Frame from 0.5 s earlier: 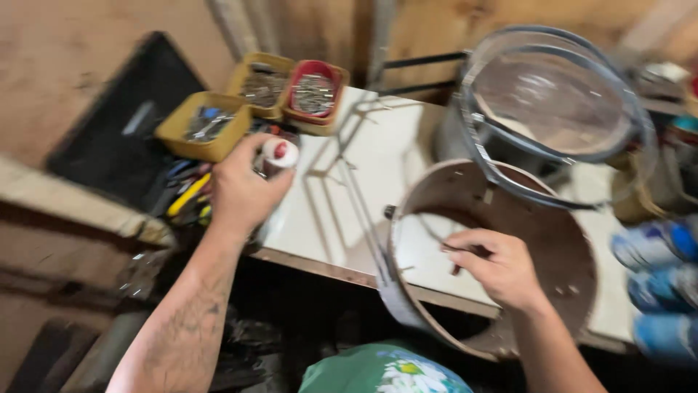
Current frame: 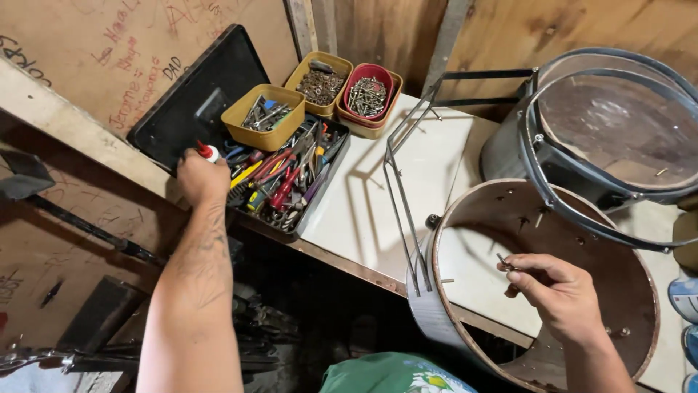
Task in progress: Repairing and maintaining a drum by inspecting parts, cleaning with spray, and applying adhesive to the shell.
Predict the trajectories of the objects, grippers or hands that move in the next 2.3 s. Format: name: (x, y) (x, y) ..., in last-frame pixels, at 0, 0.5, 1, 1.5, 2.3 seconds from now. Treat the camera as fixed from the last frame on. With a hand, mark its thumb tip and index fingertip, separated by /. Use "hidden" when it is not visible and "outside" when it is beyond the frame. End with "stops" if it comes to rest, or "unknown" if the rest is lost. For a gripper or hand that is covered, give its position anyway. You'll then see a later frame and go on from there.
white glue bottle with red nozzle: (209, 158) (200, 166) (219, 172) stops
small metal screw: (505, 263) (505, 275) (482, 286) (443, 305) (443, 312)
left hand: (221, 160)/(202, 159) (216, 175)/(194, 174) (324, 298)/(305, 288) outside outside
right hand: (511, 278)/(512, 268) (508, 282)/(506, 279) (489, 290)/(481, 285) (453, 302)/(445, 308) (453, 312)/(442, 314)

